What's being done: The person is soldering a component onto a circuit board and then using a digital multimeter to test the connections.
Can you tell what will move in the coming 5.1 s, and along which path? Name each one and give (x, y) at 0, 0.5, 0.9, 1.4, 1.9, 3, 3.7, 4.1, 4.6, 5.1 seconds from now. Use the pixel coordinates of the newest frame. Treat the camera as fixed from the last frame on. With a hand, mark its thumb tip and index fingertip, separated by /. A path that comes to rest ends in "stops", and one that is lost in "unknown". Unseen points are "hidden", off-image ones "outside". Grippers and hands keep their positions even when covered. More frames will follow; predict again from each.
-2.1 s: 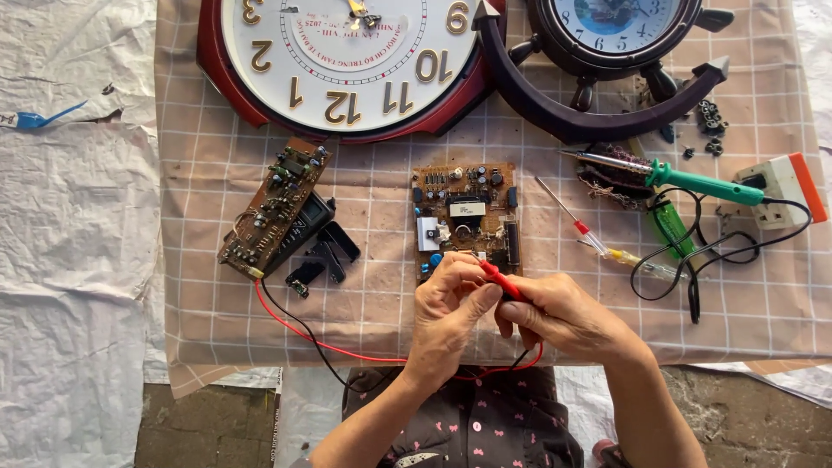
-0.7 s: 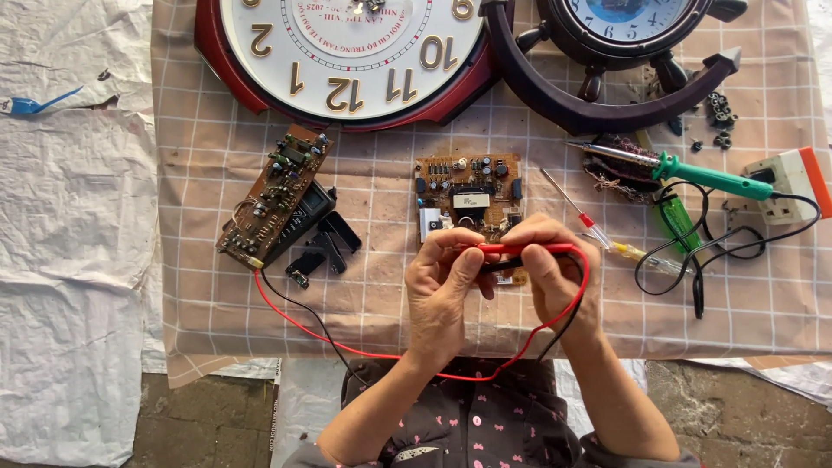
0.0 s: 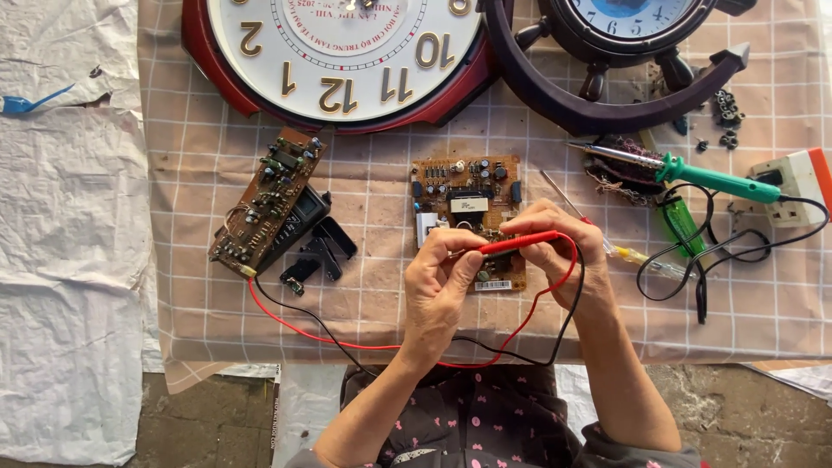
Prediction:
red and black test probes: (517, 247) (510, 243) (506, 242) (526, 230) (528, 229) (554, 216) (549, 211) (528, 214) (508, 212) (506, 211)
long narrow brown circuit board: (268, 202) (268, 202) (268, 202) (271, 195) (321, 225) (245, 217) stops
black digital multimeter: (291, 225) (291, 225) (291, 225) (291, 225) (291, 225) (286, 244) (261, 221) (261, 212) (243, 197) (224, 188)
left hand: (481, 250)/(486, 243) (469, 244)/(475, 226) (461, 249)/(464, 238) (277, 239)/(208, 178) (331, 266)/(262, 222) (341, 275)/(270, 241) (295, 254)/(266, 232) (321, 237)/(300, 227) (312, 233)/(297, 224) (303, 228)/(296, 219)
right hand: (521, 241)/(508, 226) (533, 236)/(520, 224) (530, 237)/(522, 224) (548, 222)/(538, 213) (551, 223)/(539, 212) (581, 210)/(571, 200) (573, 205)/(565, 196) (549, 207)/(542, 200) (525, 202)/(521, 201) (522, 202)/(522, 199)

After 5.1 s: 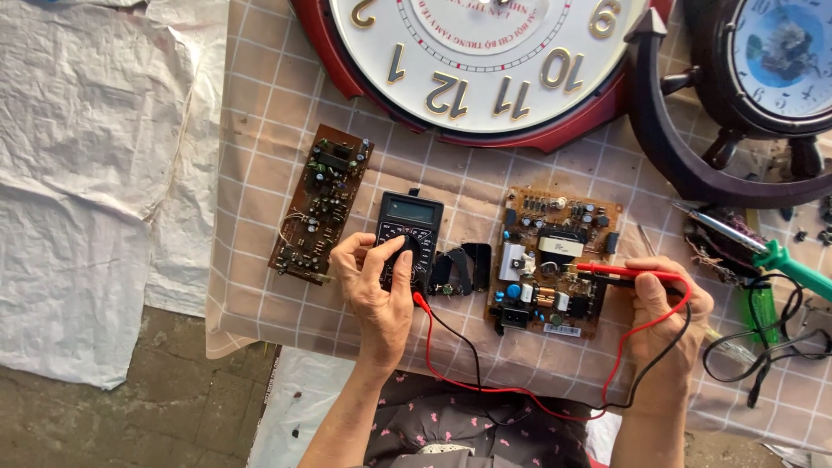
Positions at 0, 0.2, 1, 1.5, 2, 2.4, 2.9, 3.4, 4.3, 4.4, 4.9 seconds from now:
left hand: (409, 251)/(403, 240) (407, 250)/(402, 238) (412, 246)/(406, 237) (408, 244)/(406, 235) (410, 245)/(408, 236) (413, 246)/(411, 238) (412, 247)/(411, 240) (413, 251)/(401, 250) (413, 247)/(404, 253) (414, 247)/(403, 254) (416, 250)/(418, 248)

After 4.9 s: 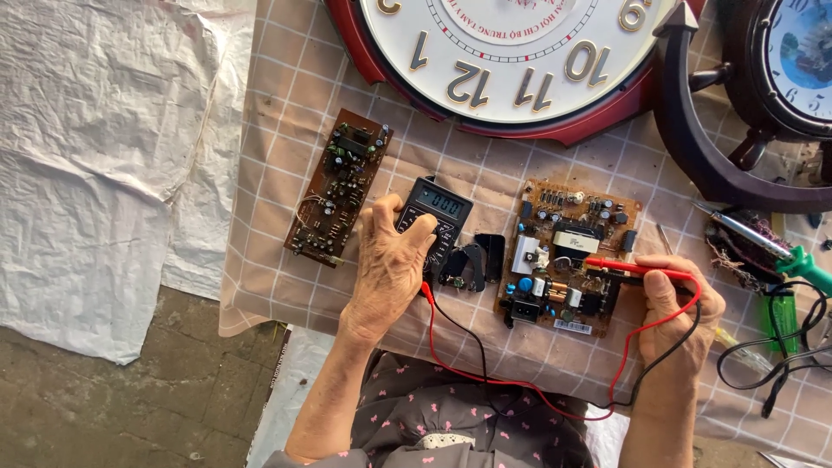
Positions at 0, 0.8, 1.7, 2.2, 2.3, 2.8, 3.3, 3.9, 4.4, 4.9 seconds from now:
red and black test probes: (625, 270) (626, 274) (625, 274) (626, 274) (626, 276) (626, 276) (626, 278) (646, 277) (642, 280) (604, 297)
black digital multimeter: (426, 230) (428, 233) (430, 233) (429, 234) (429, 234) (428, 237) (427, 243) (437, 253) stops
left hand: (430, 235)/(432, 231) (426, 237)/(429, 239) (429, 232)/(420, 243) (430, 230)/(421, 242) (428, 231)/(421, 243) (429, 232)/(421, 243) (434, 286)/(402, 236) (469, 319)/(406, 261) (445, 311)/(399, 261) (435, 294)/(397, 254)
right hand: (650, 272)/(644, 263) (651, 274)/(646, 267) (652, 273)/(644, 266) (650, 275)/(646, 266) (651, 275)/(647, 266) (652, 276)/(645, 268) (653, 276)/(648, 268) (672, 272)/(662, 268) (669, 278)/(656, 273) (606, 317)/(607, 308)

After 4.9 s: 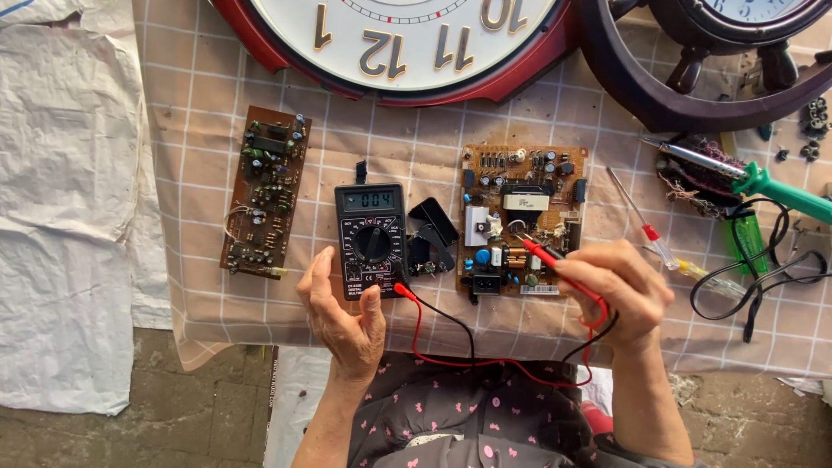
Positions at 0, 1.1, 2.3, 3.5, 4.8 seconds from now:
red and black test probes: (551, 260) (530, 259) (518, 257) stops
left hand: (375, 291)/(328, 256) (370, 287)/(330, 257) (416, 300)/(337, 274) (410, 298)/(353, 307) (413, 298)/(356, 304)
right hand: (556, 280)/(557, 270) (530, 292)/(528, 284) (519, 288)/(523, 279) (526, 288)/(526, 278) (527, 289)/(528, 277)

